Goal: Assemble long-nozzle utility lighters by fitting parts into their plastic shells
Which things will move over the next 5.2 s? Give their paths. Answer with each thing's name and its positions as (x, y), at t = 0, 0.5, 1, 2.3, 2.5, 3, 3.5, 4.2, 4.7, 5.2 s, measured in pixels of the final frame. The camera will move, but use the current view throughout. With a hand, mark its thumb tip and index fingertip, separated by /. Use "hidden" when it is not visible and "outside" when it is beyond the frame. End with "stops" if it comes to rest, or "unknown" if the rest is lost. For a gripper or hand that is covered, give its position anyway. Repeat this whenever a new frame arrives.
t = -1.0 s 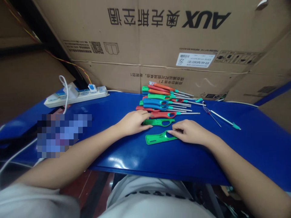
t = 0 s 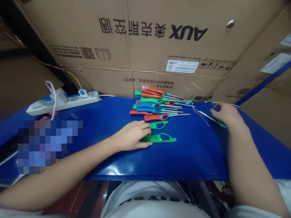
green plastic lighter shell half: (158, 139) (157, 137) (157, 137) (151, 138) stops
metal nozzle tube with teal tip and wires: (213, 119) (206, 114) (216, 111) (174, 120) (172, 120) (171, 121) (169, 126) (170, 126) (170, 126) (167, 131)
left hand: (152, 144)/(149, 136) (152, 144)/(149, 135) (149, 140)/(147, 134) (151, 130)/(150, 115) (150, 131)/(154, 119) (148, 129)/(154, 120) (147, 124)/(150, 119) (149, 122)/(151, 121) (151, 130)/(150, 126) (151, 128)/(150, 127)
right hand: (210, 110)/(212, 109) (204, 116)/(203, 115) (208, 112)/(210, 112) (169, 122)/(167, 120) (169, 123)/(165, 120) (170, 123)/(170, 122) (168, 128)/(164, 125) (169, 128)/(165, 126) (168, 129)/(166, 127) (168, 132)/(169, 133)

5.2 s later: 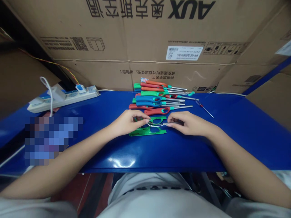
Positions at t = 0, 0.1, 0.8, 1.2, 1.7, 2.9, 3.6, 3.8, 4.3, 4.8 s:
metal nozzle tube with teal tip and wires: (167, 124) (167, 123) (169, 118) (170, 116) (168, 117) (167, 129) stops
left hand: (150, 122)/(150, 121) (150, 120)/(150, 121) (152, 123)/(150, 126) (149, 110)/(150, 120) (151, 124)/(151, 120) (146, 127)/(148, 127) (146, 129)/(147, 129) stops
right hand: (168, 126)/(170, 126) (169, 124)/(170, 125) (170, 120)/(170, 120) (171, 118)/(170, 118) (170, 120)/(169, 119) (168, 129)/(168, 131) (169, 128)/(173, 133) (170, 129)/(174, 135) (171, 129)/(173, 134) (176, 128)/(175, 133)

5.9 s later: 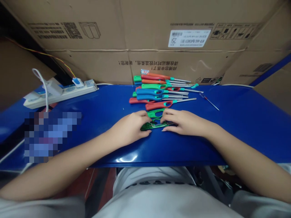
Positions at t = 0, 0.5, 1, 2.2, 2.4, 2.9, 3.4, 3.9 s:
green plastic lighter shell half: (152, 126) (153, 125) (154, 125) (154, 129) (154, 128) (154, 127) (157, 125) (159, 122)
left hand: (150, 131)/(151, 125) (148, 129)/(148, 126) (148, 129)/(147, 126) (154, 133)/(159, 124) (155, 132)/(157, 126) (154, 130)/(156, 123) (154, 131)/(150, 129) (152, 129)/(158, 126)
right hand: (164, 130)/(162, 124) (165, 127)/(162, 124) (163, 127)/(163, 125) (164, 130)/(167, 127) (164, 130)/(167, 128) (166, 128)/(166, 125) (166, 126)/(168, 124) (168, 125)/(168, 125)

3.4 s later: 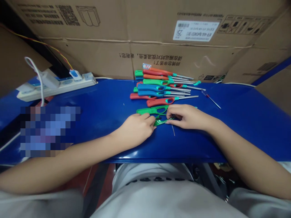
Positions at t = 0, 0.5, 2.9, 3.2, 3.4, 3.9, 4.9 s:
metal nozzle tube with teal tip and wires: (175, 117) (176, 119) (186, 120) stops
small teal plastic trigger: (197, 83) (197, 83) hidden (190, 85) (180, 96) (178, 111) (178, 111)
left hand: (155, 128)/(151, 126) (153, 126)/(159, 123) (155, 127)/(157, 127) (153, 126)/(159, 124) (153, 125)/(159, 122) (153, 125)/(159, 121) (156, 125)/(159, 119)

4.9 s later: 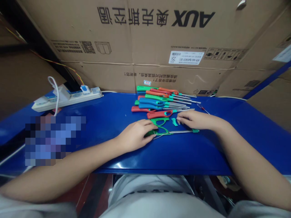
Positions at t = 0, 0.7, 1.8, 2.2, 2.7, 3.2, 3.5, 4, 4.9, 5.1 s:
green plastic lighter shell half: (157, 131) (158, 132) (153, 133) (151, 133) (150, 133) (149, 132) (150, 132) (152, 132) (153, 132) (154, 131)
metal nozzle tube with teal tip and wires: (184, 131) (184, 131) (184, 131) (184, 131) (184, 131) (184, 131) (193, 125) (190, 124) (190, 122) (192, 123)
small teal plastic trigger: (175, 122) (175, 122) (161, 131) (158, 131) (157, 131) (156, 132) (157, 132) stops
left hand: (155, 135)/(159, 130) (156, 135)/(159, 130) (155, 136)/(158, 132) (155, 137)/(156, 133) (154, 136)/(154, 132) (154, 136)/(154, 132) (154, 137)/(156, 128) (158, 135)/(155, 136) (155, 133)/(154, 133) (155, 132)/(154, 133)
right hand: (177, 120)/(182, 125) (177, 118)/(180, 119) (167, 131)/(166, 133) (163, 132)/(163, 134) (162, 132)/(163, 134) (164, 134)/(163, 137) (161, 134)/(159, 127) (160, 135)/(160, 132) (162, 134)/(162, 131) (162, 135)/(159, 130)

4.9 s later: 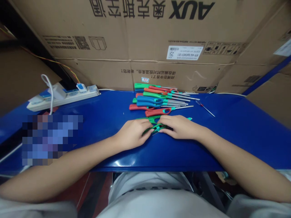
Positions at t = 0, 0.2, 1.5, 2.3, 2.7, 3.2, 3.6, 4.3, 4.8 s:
green plastic lighter shell half: (151, 130) (152, 129) (157, 132) (158, 132) (157, 130) (151, 130) (153, 132) (155, 130) (155, 130)
metal nozzle tube with teal tip and wires: (189, 119) (191, 120) (192, 126) stops
small clear gas tank with valve: hidden hidden hidden (209, 98) (166, 104) (147, 115) (151, 121) (151, 122) (151, 123)
left hand: (153, 130)/(153, 131) (153, 130)/(152, 131) (154, 137)/(158, 131) (154, 135)/(159, 130) (158, 127)/(159, 113) (151, 114)/(153, 117) (156, 120)/(153, 123) (157, 124)/(152, 124) (158, 126)/(155, 125)
right hand: (160, 132)/(160, 129) (160, 132)/(157, 128) (190, 97)/(187, 93) (208, 98)/(210, 100) (165, 111)/(168, 112) (158, 137)/(156, 130) (160, 132)/(160, 132) (159, 130)/(159, 128) (161, 125)/(160, 121)

